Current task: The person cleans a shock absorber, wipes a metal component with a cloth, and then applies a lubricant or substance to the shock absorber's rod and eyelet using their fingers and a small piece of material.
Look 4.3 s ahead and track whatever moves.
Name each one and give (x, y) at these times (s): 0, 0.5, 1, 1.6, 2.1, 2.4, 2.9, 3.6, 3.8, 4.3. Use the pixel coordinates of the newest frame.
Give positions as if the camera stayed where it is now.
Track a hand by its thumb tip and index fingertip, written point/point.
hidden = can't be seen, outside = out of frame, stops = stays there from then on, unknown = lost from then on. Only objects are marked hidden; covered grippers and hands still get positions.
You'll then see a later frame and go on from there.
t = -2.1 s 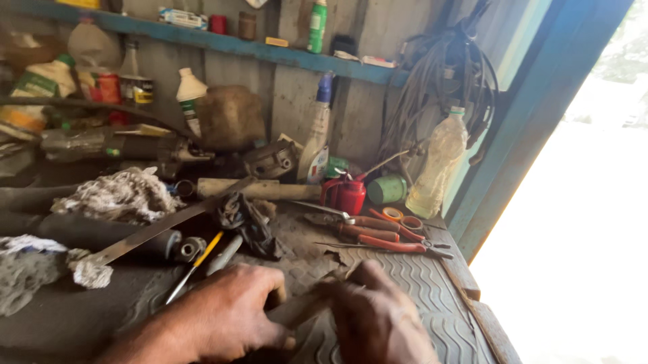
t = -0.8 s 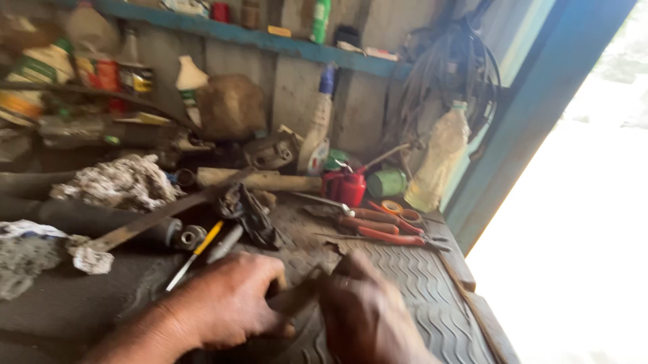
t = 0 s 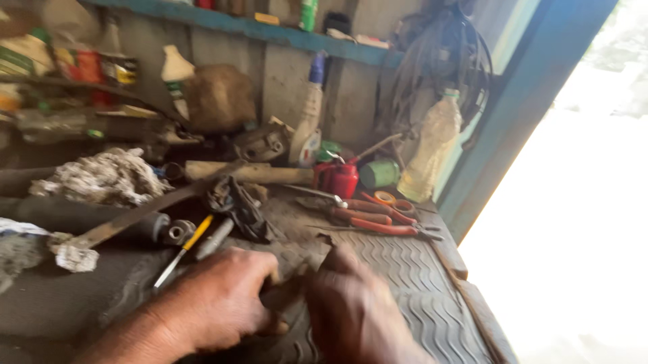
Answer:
grimy metal shock absorber with eyelet: (281, 294) (290, 301) (294, 302) (298, 301) (289, 295) (284, 292) (304, 300) (286, 307) stops
small piece of sandpaper: (307, 270) hidden hidden hidden hidden (385, 246) (380, 242) (330, 271) (332, 267) hidden
left hand: (278, 330)/(264, 299) (286, 336)/(271, 300) (291, 326)/(302, 273) (284, 330)/(302, 282) (282, 321)/(284, 277) (271, 324)/(276, 275) (287, 332)/(284, 292) (279, 335)/(277, 312) (284, 343)/(272, 315) (276, 342)/(267, 313)
right hand: (320, 295)/(313, 295) (386, 258)/(374, 248) (396, 244)/(389, 243) (386, 238)/(361, 228) (386, 252)/(377, 245) (386, 253)/(379, 246) (379, 253)/(371, 244) (321, 296)/(312, 281) (322, 295)/(314, 283) (325, 306)/(315, 301)

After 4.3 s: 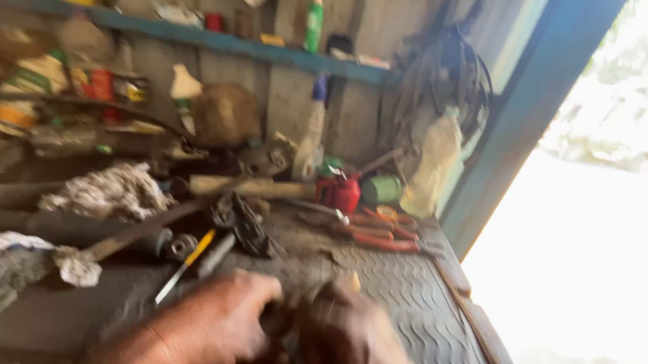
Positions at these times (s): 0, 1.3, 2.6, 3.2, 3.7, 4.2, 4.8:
grimy metal shock absorber with eyelet: (286, 315) (283, 305) (274, 294) (276, 304) (281, 302) (276, 302) (279, 308)
small piece of sandpaper: hidden hidden hidden (372, 260) (355, 257) (326, 260) (329, 266)
left hand: (275, 350)/(266, 320) (267, 336)/(255, 309) (259, 339)/(277, 250) (268, 338)/(254, 302) (268, 343)/(258, 307) stops
right hand: (325, 314)/(315, 310) (343, 288)/(329, 274) (303, 303)/(290, 294) (382, 263)/(376, 255) (364, 267)/(358, 250) (329, 295)/(313, 275) (324, 288)/(307, 274)

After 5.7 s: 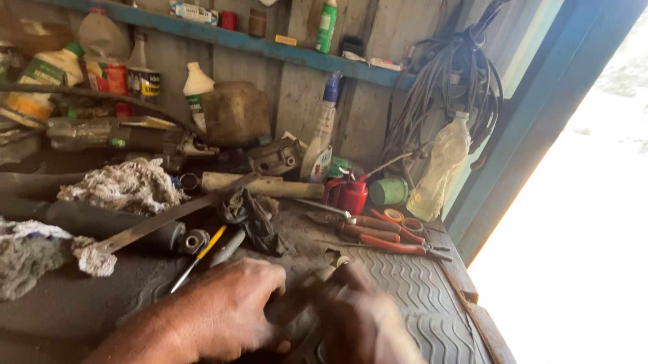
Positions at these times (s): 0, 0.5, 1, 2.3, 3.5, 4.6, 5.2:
grimy metal shock absorber with eyelet: (289, 304) (291, 315) (295, 306) (292, 314) (289, 304) (268, 313) (270, 323)
small piece of sandpaper: (322, 276) (360, 269) (389, 264) (326, 290) (343, 272) hidden (307, 288)
left hand: (286, 350)/(275, 310) (285, 351)/(275, 304) (279, 350)/(268, 320) (290, 332)/(289, 310) (289, 329)/(289, 304) outside/(268, 332) outside/(271, 334)
right hand: (321, 306)/(304, 289) (376, 292)/(356, 279) (393, 268)/(386, 259) (331, 314)/(316, 290) (340, 296)/(330, 290) (303, 335)/(278, 327) (309, 328)/(286, 312)

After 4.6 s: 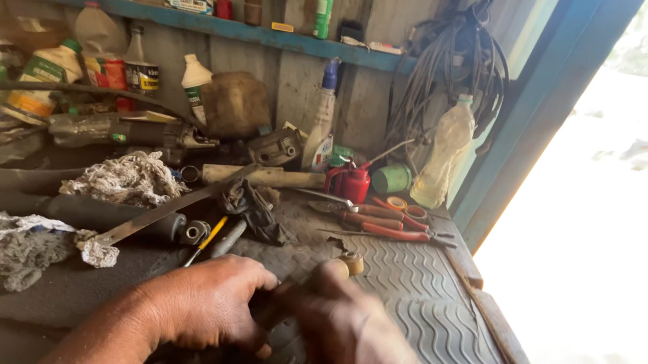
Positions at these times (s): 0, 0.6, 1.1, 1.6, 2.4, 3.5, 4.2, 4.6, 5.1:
grimy metal shock absorber with eyelet: (277, 303) (280, 313) (292, 313) (283, 308) (288, 323) (276, 332) (274, 325) (280, 331) (286, 319)
small piece of sandpaper: hidden (316, 279) (358, 260) (368, 257) (300, 323) (326, 293) (317, 288) hidden hidden
left hand: (265, 358)/(278, 322) (270, 359)/(281, 323) (264, 362)/(278, 291) (232, 356)/(226, 315) outside/(240, 319) outside/(238, 327) outside/(237, 326) outside/(240, 331) outside/(224, 329)
right hand: (313, 325)/(287, 317) (319, 319)/(296, 302) (363, 282)/(351, 264) (364, 281)/(356, 256) (325, 355)/(297, 318) (317, 354)/(299, 305) (314, 339)/(297, 300) (382, 286)/(371, 263) (396, 275)/(393, 254)

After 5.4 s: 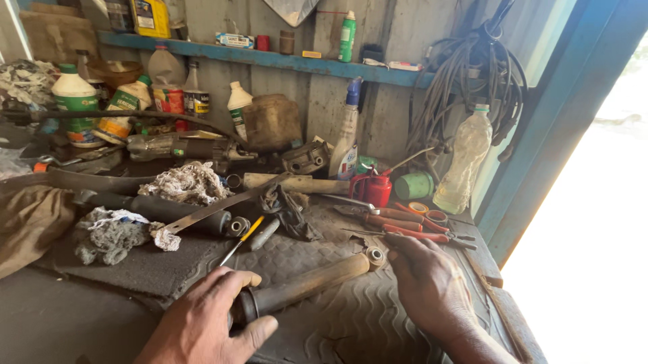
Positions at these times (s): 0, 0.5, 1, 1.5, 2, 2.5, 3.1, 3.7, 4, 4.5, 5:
grimy metal shock absorber with eyelet: (300, 287) (297, 292) (298, 292) (304, 291) (300, 280) (306, 279) (305, 292) (314, 295) (311, 292) (313, 292) (312, 287)
small piece of sandpaper: hidden hidden hidden hidden (278, 289) (286, 285) (319, 272) (352, 259) (369, 253) (377, 252) (373, 249)
left hand: (269, 329)/(256, 280) (263, 332)/(260, 279) (268, 333)/(262, 253) (264, 332)/(264, 252) (255, 326)/(241, 255) (263, 324)/(249, 256) (269, 333)/(270, 259) (270, 328)/(274, 284) (268, 335)/(266, 269) (276, 331)/(260, 283) (269, 321)/(251, 287)
right hand: (395, 257)/(391, 234) (328, 303)/(310, 286) (329, 288)/(316, 277) (301, 301)/(287, 292) (304, 331)/(297, 307) (313, 316)/(304, 296) (365, 284)/(351, 261) (353, 305)/(333, 280) (359, 276)/(353, 256) (367, 283)/(361, 268) (374, 277)/(366, 257)

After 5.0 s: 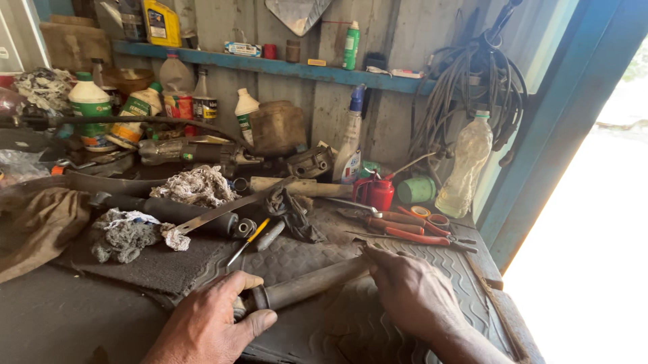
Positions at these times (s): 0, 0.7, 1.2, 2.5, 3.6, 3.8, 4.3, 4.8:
grimy metal shock absorber with eyelet: (312, 284) (315, 288) (324, 288) (313, 297) (321, 293) (320, 290) (321, 288) (308, 282)
small piece of sandpaper: (371, 248) (364, 257) (388, 248) hidden (381, 254) (302, 280) (308, 277) (309, 261)
left hand: (270, 316)/(253, 283) (277, 323)/(264, 287) (282, 326)/(273, 277) (281, 334)/(264, 290) (278, 330)/(264, 289) (280, 326)/(265, 286) (274, 330)/(265, 288) (273, 322)/(258, 280)
right hand: (372, 274)/(364, 255) (361, 290)/(351, 264) (391, 268)/(384, 247) (372, 278)/(362, 261) (379, 280)/(368, 263) (305, 315)/(293, 294) (310, 309)/(303, 281) (306, 311)/(305, 274)

